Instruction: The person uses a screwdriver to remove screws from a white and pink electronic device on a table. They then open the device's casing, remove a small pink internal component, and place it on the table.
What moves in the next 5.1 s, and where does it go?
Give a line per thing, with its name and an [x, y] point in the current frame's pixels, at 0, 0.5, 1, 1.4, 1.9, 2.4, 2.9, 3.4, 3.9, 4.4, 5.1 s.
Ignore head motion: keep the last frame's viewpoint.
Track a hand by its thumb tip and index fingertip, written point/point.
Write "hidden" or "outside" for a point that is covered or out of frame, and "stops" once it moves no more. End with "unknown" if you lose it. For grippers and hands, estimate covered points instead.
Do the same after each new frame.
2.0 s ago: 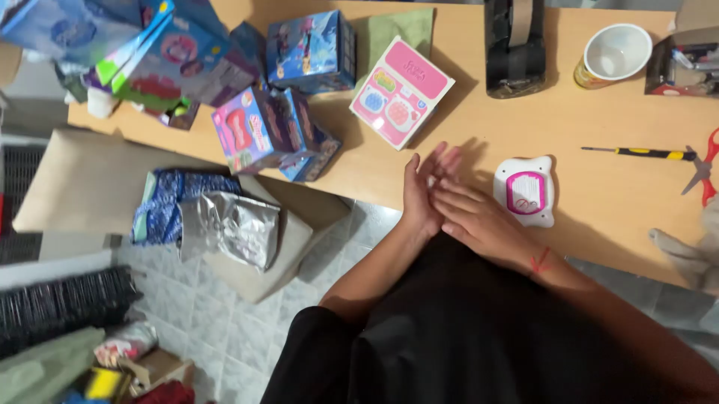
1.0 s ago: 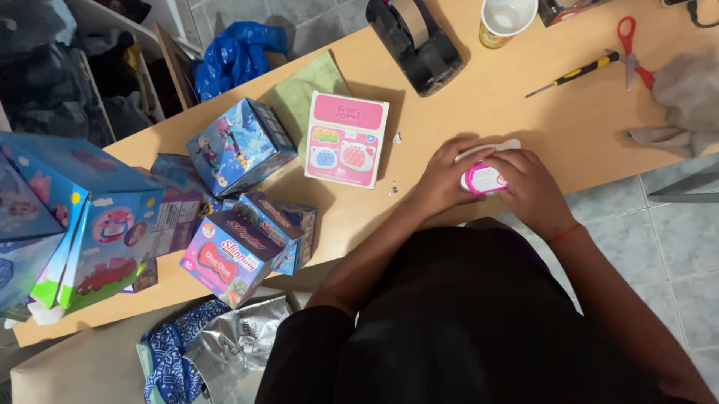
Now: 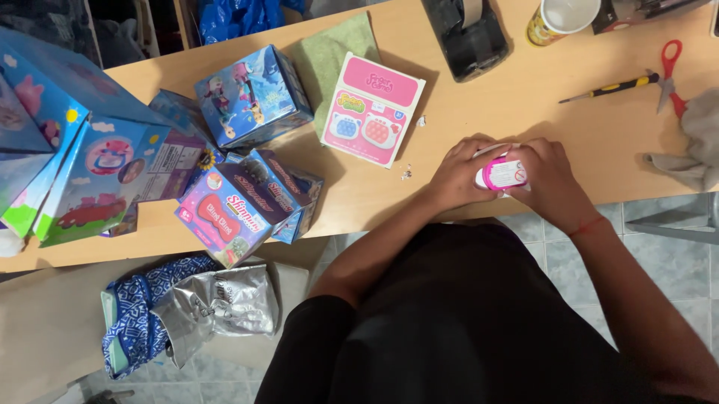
white and pink electronic toy: [501, 172] [509, 170] [527, 166] [550, 157] [534, 162] [535, 164] [535, 164] [536, 161] [538, 155] [536, 164] [520, 172]
yellow and black screwdriver: [613, 88] [613, 88] [613, 88] [613, 88] [590, 131] [562, 143] [541, 108] [515, 109] [581, 103] [562, 121] [527, 157]
left hand: [500, 195]/[508, 144] [505, 193]/[510, 143] [521, 190]/[508, 143] [531, 179]/[514, 157] [522, 185]/[506, 170] [530, 180]/[509, 150] [528, 180]/[507, 151] [529, 180]/[508, 152] [533, 178]/[521, 148] [517, 157]/[511, 155] [492, 177]/[482, 171]
right hand: [511, 195]/[510, 159] [512, 193]/[506, 157] [529, 186]/[521, 151] [669, 67]/[673, 59] [604, 133]/[595, 122] [574, 139]/[573, 135] [546, 91]/[552, 91] [505, 88]/[517, 89] [576, 66]/[572, 81] [558, 122]/[552, 126] [524, 164]/[511, 156]

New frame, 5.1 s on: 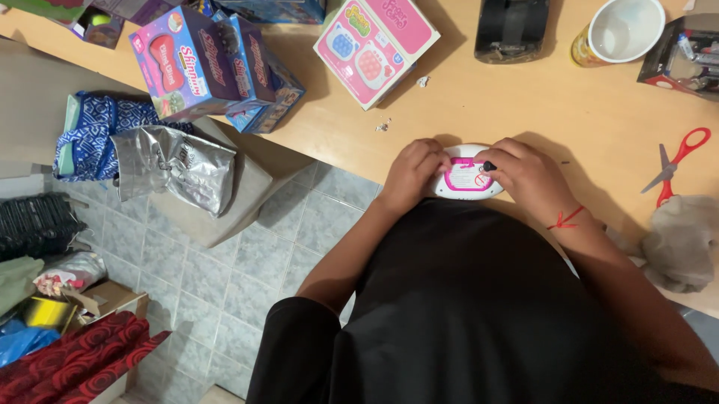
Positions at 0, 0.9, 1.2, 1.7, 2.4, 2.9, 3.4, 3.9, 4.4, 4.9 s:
white and pink electronic toy: [469, 173] [467, 175] [467, 174] [463, 173] [455, 163] [442, 154] [439, 150] [426, 149] [431, 153] [444, 155]
yellow and black screwdriver: [494, 167] [495, 166] [491, 170] [482, 169] [496, 167] [480, 160] [477, 170] [445, 186] [450, 189] [438, 199]
left hand: [451, 168]/[447, 158] [457, 164]/[454, 154] [429, 151]/[420, 147] [428, 150]/[420, 147] [433, 113]/[423, 107] [432, 114]/[441, 108] [440, 123]/[442, 106] [438, 160]/[449, 142] [429, 169]/[441, 153] [438, 167]/[449, 152]
right hand: [487, 172]/[480, 158] [486, 174]/[480, 156] [488, 173]/[482, 163] [479, 174]/[478, 164] [474, 159]/[473, 161] [479, 170]/[468, 156] [462, 159]/[463, 158] [440, 185]/[445, 174] [438, 184]/[445, 170] [442, 190]/[443, 189]

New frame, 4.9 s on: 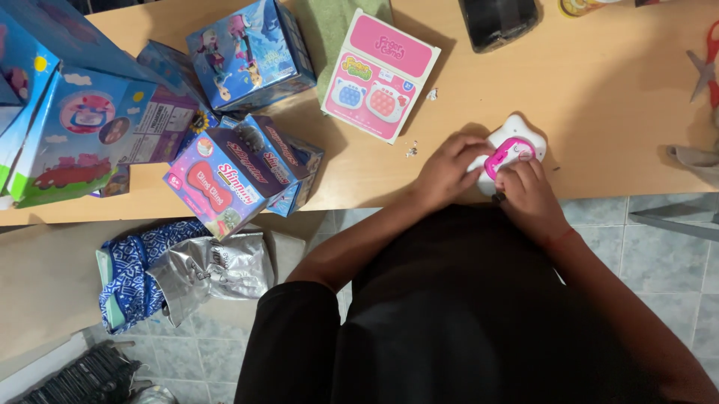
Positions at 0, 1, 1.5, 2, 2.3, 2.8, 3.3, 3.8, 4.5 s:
yellow and black screwdriver: [501, 196] [507, 179] [533, 192] [528, 186] [532, 165] [509, 172] [519, 163] [522, 164] [514, 169]
left hand: [488, 167]/[494, 150] [487, 175]/[489, 153] [501, 189]/[500, 178] [491, 178]/[493, 173] [468, 168]/[469, 144] [470, 167]/[467, 155] [467, 159]/[471, 150] [478, 161]/[480, 154] [468, 152]/[474, 151]
right hand: [501, 187]/[503, 185] [500, 170]/[504, 170] [501, 180]/[499, 177] [483, 180]/[489, 176] [488, 157]/[488, 159] [466, 160]/[480, 163] [468, 172]/[477, 156] [481, 163]/[487, 161] [467, 158]/[472, 153]

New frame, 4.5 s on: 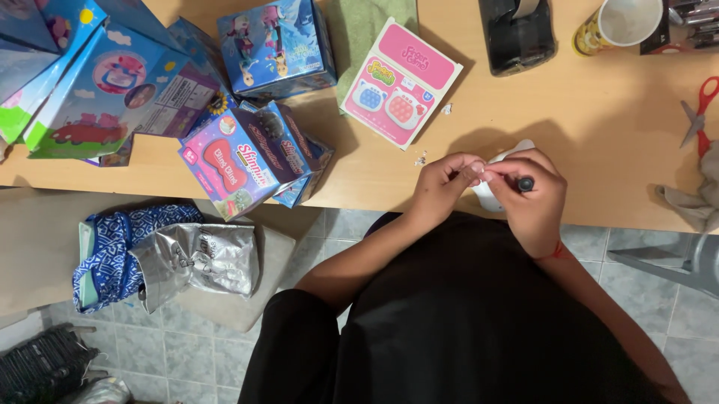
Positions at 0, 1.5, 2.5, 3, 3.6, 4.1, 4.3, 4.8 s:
white and pink electronic toy: [502, 175] [502, 175] [502, 175] [516, 181] [519, 184] [524, 179] stops
yellow and black screwdriver: [525, 184] [529, 187] [609, 175] [548, 182] [527, 168] [579, 169] [585, 168] [552, 153]
left hand: [479, 165]/[485, 165] [493, 176]/[493, 168] [447, 154]/[453, 149] [464, 168]/[456, 157] [524, 197]/[510, 174] [529, 193]/[504, 170] [527, 192]/[516, 165] [529, 191]/[510, 165]
right hand: [481, 169]/[486, 165] [495, 167]/[502, 165] [581, 161]/[574, 159] [537, 179]/[528, 171] [529, 168]/[521, 169] [573, 171]/[569, 173] [562, 173]/[558, 174] [535, 171]/[537, 163]

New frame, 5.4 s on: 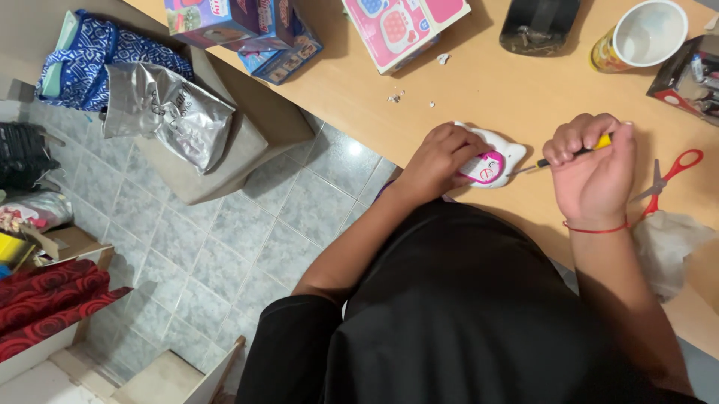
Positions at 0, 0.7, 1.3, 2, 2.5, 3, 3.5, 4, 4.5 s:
white and pink electronic toy: [484, 160] [490, 160] [494, 160] [489, 162] [485, 161] [487, 150] [482, 150] [482, 151] [486, 146]
yellow and black screwdriver: [567, 155] [540, 124] [559, 120] [519, 159] [508, 168] [529, 162] [508, 151] [501, 158] [543, 177]
left hand: [483, 177]/[488, 147] [483, 180]/[497, 136] [496, 177]/[503, 141] [487, 181]/[496, 135] [484, 180]/[487, 136] [481, 171]/[483, 133] [480, 171]/[481, 133] [480, 172]/[480, 136] [502, 178]/[509, 155]
right hand: [625, 122]/[591, 148] [578, 89]/[553, 123] [614, 74]/[574, 116] [509, 161]/[502, 153] [516, 161]/[507, 159] [508, 161]/[508, 154] [508, 148]/[506, 143] [508, 157]/[499, 151] [506, 181]/[511, 172]

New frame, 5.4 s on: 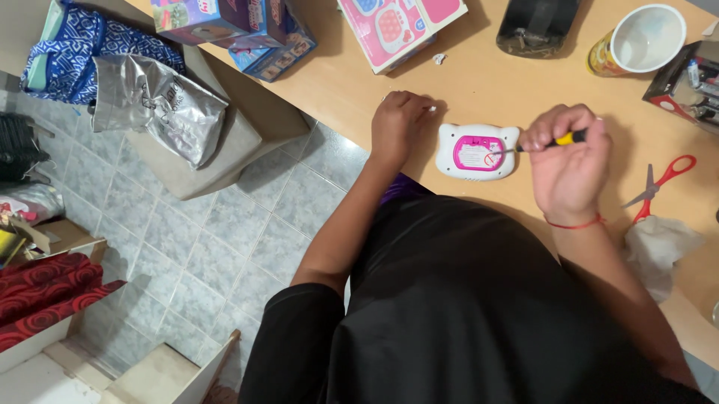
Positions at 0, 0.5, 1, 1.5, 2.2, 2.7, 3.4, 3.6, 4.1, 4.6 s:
yellow and black screwdriver: [545, 144] [530, 132] [524, 134] [491, 137] [503, 138] [505, 144] [491, 144] [493, 145] [500, 145] [506, 145]
left hand: [430, 109]/[431, 106] [432, 99]/[431, 93] [486, 175]/[481, 122] [486, 178]/[483, 136] [484, 180]/[483, 138] [485, 180]/[484, 137] [484, 180]/[483, 138] [483, 178]/[483, 138] [482, 179]/[481, 136] [461, 186]/[483, 120]
right hand: [596, 120]/[561, 138] [554, 112]/[524, 136] [540, 114]/[517, 144] [497, 118]/[481, 124] [561, 138]/[534, 137] [544, 148]/[537, 153] [517, 157]/[509, 157] [507, 158]/[493, 155] [531, 150]/[520, 149] [536, 146]/[542, 140]

